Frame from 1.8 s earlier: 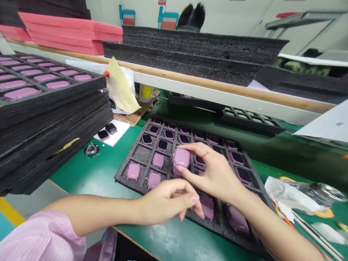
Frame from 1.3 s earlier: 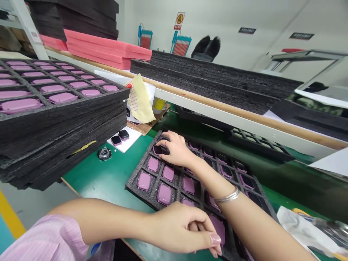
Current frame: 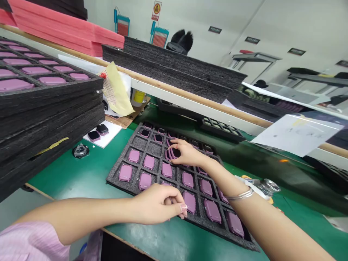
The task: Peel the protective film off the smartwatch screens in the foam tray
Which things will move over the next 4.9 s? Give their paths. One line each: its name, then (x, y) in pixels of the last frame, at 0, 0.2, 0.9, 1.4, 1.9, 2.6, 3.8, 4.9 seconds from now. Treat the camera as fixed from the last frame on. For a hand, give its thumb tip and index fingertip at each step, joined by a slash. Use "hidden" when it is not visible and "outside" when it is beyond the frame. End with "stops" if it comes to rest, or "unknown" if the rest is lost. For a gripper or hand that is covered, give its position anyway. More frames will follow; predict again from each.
purple smartwatch: (176, 152) (182, 150) (195, 150) (201, 188) (203, 189) (188, 183) (191, 192) (198, 190)
purple smartwatch: (172, 153) (177, 151) (190, 150) (191, 186) (193, 187) (179, 181) (181, 190) (188, 188)
purple smartwatch: (169, 155) (173, 153) (186, 151) (186, 182) (188, 183) (175, 178) (175, 188) (183, 184)
purple smartwatch: (185, 158) (184, 156) (183, 151) (178, 181) (181, 181) (168, 176) (167, 187) (175, 183)
left hand: (187, 207)/(183, 213) (187, 207)/(183, 213) (187, 184)/(181, 194) (178, 167)/(188, 175) (181, 170)/(185, 182) (193, 197)/(182, 177) (198, 212)/(192, 183) (199, 209)/(193, 182)
right hand: (169, 155)/(167, 147) (175, 153)/(174, 146) (184, 159)/(184, 146) (171, 192)/(185, 161) (171, 192)/(191, 157) (168, 187)/(183, 152) (215, 184)/(194, 153) (170, 195)/(192, 151)

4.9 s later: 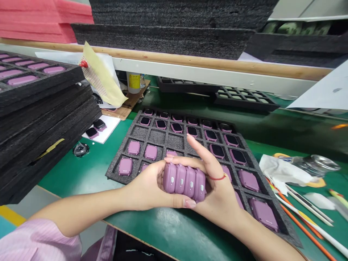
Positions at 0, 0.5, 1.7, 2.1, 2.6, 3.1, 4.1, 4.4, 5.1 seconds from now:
purple smartwatch: (200, 185) (202, 185) (193, 190) (193, 192) (195, 185) (193, 181) (196, 179) (196, 178) (197, 177)
purple smartwatch: (190, 181) (192, 183) (183, 188) (184, 190) (186, 182) (184, 180) (186, 179) (186, 178) (188, 177)
purple smartwatch: (180, 179) (182, 179) (173, 188) (174, 191) (176, 182) (176, 178) (177, 178) stops
purple smartwatch: (170, 178) (172, 175) (164, 188) (164, 191) (167, 188) (168, 184) (168, 177) stops
left hand: (202, 208)/(197, 173) (189, 180)/(186, 171) (195, 211)/(193, 174) (187, 203)/(198, 177) (193, 213)/(199, 165) (177, 175)/(197, 169) (182, 193)/(193, 162) (181, 191)/(194, 159) (179, 190)/(194, 157)
right hand: (166, 191)/(188, 136) (167, 188)/(188, 135) (195, 210)/(199, 143) (195, 163)/(172, 144) (165, 196)/(174, 141) (168, 185)/(182, 136) (165, 191)/(176, 141) (166, 191)/(175, 142) (168, 192)/(174, 144)

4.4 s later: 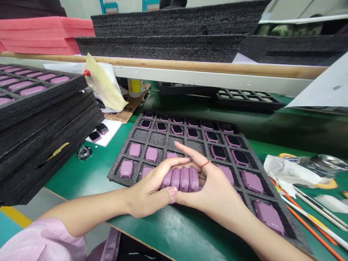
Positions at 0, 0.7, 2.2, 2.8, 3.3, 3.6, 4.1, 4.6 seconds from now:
purple smartwatch: (194, 179) (195, 178) (195, 184) (197, 186) (190, 184) (183, 182) (186, 183) (180, 179)
purple smartwatch: (184, 179) (186, 178) (185, 181) (186, 182) (181, 178) (175, 178) (177, 181) (167, 181)
purple smartwatch: (176, 178) (177, 178) (176, 176) (177, 177) (172, 175) (167, 176) (168, 180) (162, 184)
purple smartwatch: (167, 178) (169, 179) (166, 174) (167, 175) (163, 174) (160, 174) (160, 182) (156, 183)
left hand: (178, 191)/(192, 160) (177, 191)/(191, 158) (157, 156)/(175, 146) (158, 144)/(181, 157) (190, 184)/(190, 173) (197, 202)/(191, 170) (190, 202)/(188, 173) (171, 163)/(191, 177)
right hand: (164, 191)/(174, 144) (166, 193)/(173, 146) (164, 184)/(184, 136) (169, 181)/(186, 136) (166, 182)/(181, 138) (161, 203)/(169, 148) (202, 167)/(199, 165) (177, 194)/(182, 182)

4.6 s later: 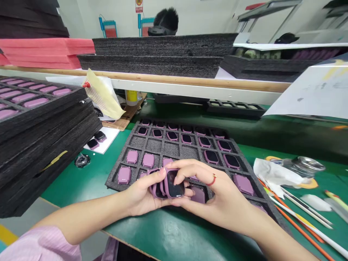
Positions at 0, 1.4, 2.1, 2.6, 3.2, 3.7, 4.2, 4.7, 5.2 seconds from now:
purple smartwatch: (175, 183) (169, 181) (171, 183) (173, 181) (172, 180) (195, 146) (193, 149) (190, 153) (190, 153)
purple smartwatch: (163, 185) (157, 184) (161, 183) (161, 182) (159, 180) (164, 176) (166, 178) (169, 180) (169, 182)
purple smartwatch: (158, 188) (152, 188) (155, 190) (155, 185) (153, 178) (157, 178) (157, 182) (157, 184) (156, 185)
purple smartwatch: (153, 188) (148, 187) (150, 189) (150, 183) (148, 177) (151, 177) (152, 183) (152, 185) (151, 186)
left hand: (166, 168)/(185, 181) (156, 164)/(181, 180) (159, 168)/(176, 173) (164, 165)/(175, 173) (166, 167)/(168, 172) (170, 169)/(170, 166) (164, 158)/(177, 175) (167, 162)/(175, 178) (162, 161)/(179, 175)
right hand: (172, 197)/(176, 185) (166, 200)/(169, 164) (196, 207)/(167, 200) (168, 193)/(168, 166) (174, 188)/(169, 166) (192, 154)/(192, 141) (178, 173)/(180, 157) (176, 175)/(179, 179) (165, 195)/(168, 165)

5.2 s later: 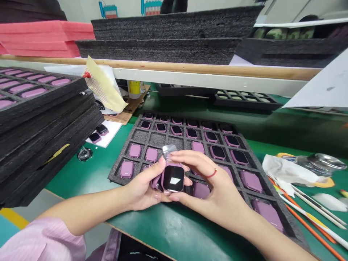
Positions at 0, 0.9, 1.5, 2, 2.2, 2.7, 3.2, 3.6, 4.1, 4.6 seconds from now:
purple smartwatch: (173, 178) (173, 177) (176, 179) (174, 175) (185, 134) (176, 142) stops
purple smartwatch: (159, 181) (159, 181) (161, 179) (157, 176) (157, 170) (166, 172) (171, 178) (170, 178) (171, 177) (171, 182)
purple smartwatch: (154, 182) (154, 182) (154, 179) (152, 175) (151, 170) (155, 175) (156, 181) (155, 182) (156, 182) (158, 174)
clear protective film: hidden hidden hidden hidden hidden hidden (174, 169) (198, 136) (176, 180) hidden
left hand: (167, 156)/(184, 171) (165, 155)/(186, 171) (170, 158)/(175, 177) (172, 160)/(177, 168) (173, 166)/(172, 164) (166, 152)/(179, 166) (168, 155)/(180, 174) (168, 156)/(188, 171) (166, 155)/(186, 172) (175, 166)/(176, 178)
right hand: (169, 191)/(173, 160) (202, 213)/(173, 196) (168, 190)/(170, 163) (174, 179)/(171, 157) (179, 142)/(181, 134) (181, 157)/(184, 147) (185, 166)/(186, 171) (209, 151)/(214, 146) (197, 192)/(180, 188) (168, 194)/(169, 164)

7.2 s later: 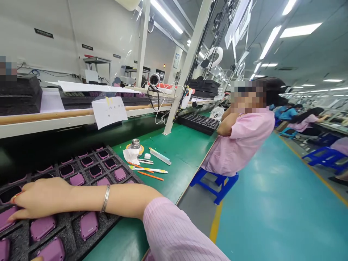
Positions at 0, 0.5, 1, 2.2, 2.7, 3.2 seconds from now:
purple smartwatch: (8, 218) (46, 197) (3, 231) stops
clear protective film: hidden hidden hidden (24, 220) outside hidden
right hand: (8, 215)/(22, 206) (31, 203)/(48, 196) outside (44, 219)/(28, 224) outside outside

